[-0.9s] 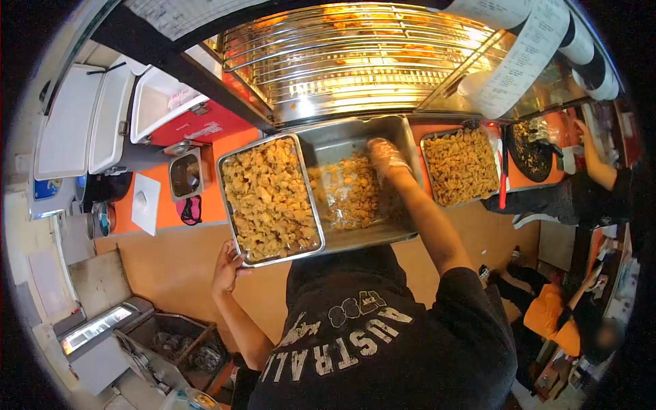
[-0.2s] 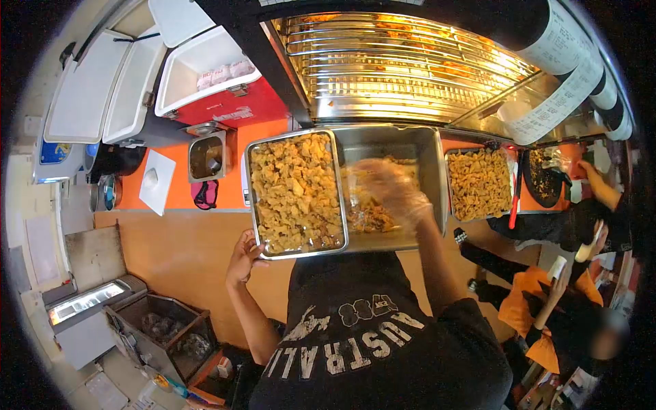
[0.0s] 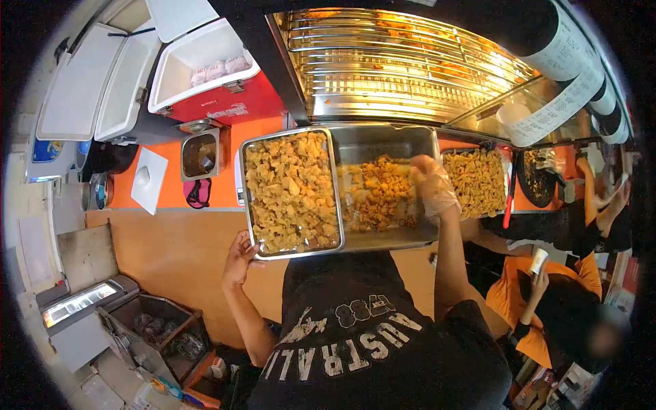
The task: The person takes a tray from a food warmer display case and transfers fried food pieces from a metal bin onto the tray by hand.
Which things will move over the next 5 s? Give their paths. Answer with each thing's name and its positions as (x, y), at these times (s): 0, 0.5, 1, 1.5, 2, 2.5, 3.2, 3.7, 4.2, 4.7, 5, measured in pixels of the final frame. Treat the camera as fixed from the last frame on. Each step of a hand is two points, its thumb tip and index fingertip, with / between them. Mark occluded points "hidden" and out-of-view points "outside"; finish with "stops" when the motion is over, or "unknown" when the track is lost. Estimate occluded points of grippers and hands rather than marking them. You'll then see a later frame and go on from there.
handful of fried food pieces: hidden hidden hidden (337, 177) (352, 173) (351, 188) (281, 230) hidden hidden hidden hidden
right hand: (406, 170)/(407, 163) (334, 187)/(330, 194) (344, 178)/(340, 173) (341, 189)/(337, 181) (344, 172)/(348, 174) (344, 191)/(344, 184) (287, 241)/(275, 234) (410, 183)/(412, 191) (385, 221)/(395, 219) (397, 224)/(406, 217) (387, 220)/(395, 220)

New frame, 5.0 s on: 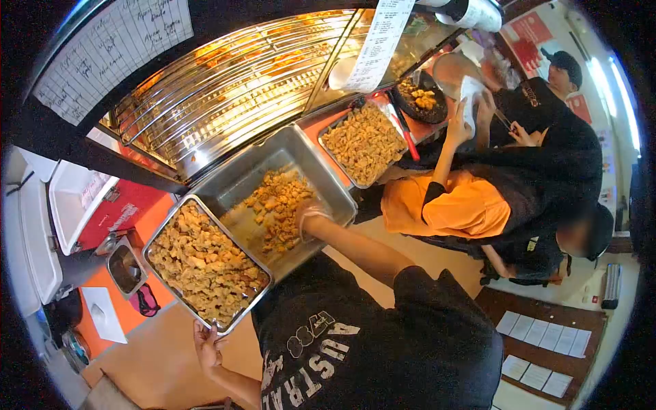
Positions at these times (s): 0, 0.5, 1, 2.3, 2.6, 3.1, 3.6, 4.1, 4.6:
handful of fried food pieces: hidden hidden hidden hidden hidden hidden (315, 209) (295, 200) (208, 237)
right hand: (304, 226)/(311, 221) (331, 214)/(328, 200) (298, 212)/(304, 198) (304, 228)/(301, 217) (302, 220)/(304, 214) (304, 227)/(312, 219) (315, 215)/(316, 209) (290, 194)/(283, 194) (203, 236)/(195, 228)

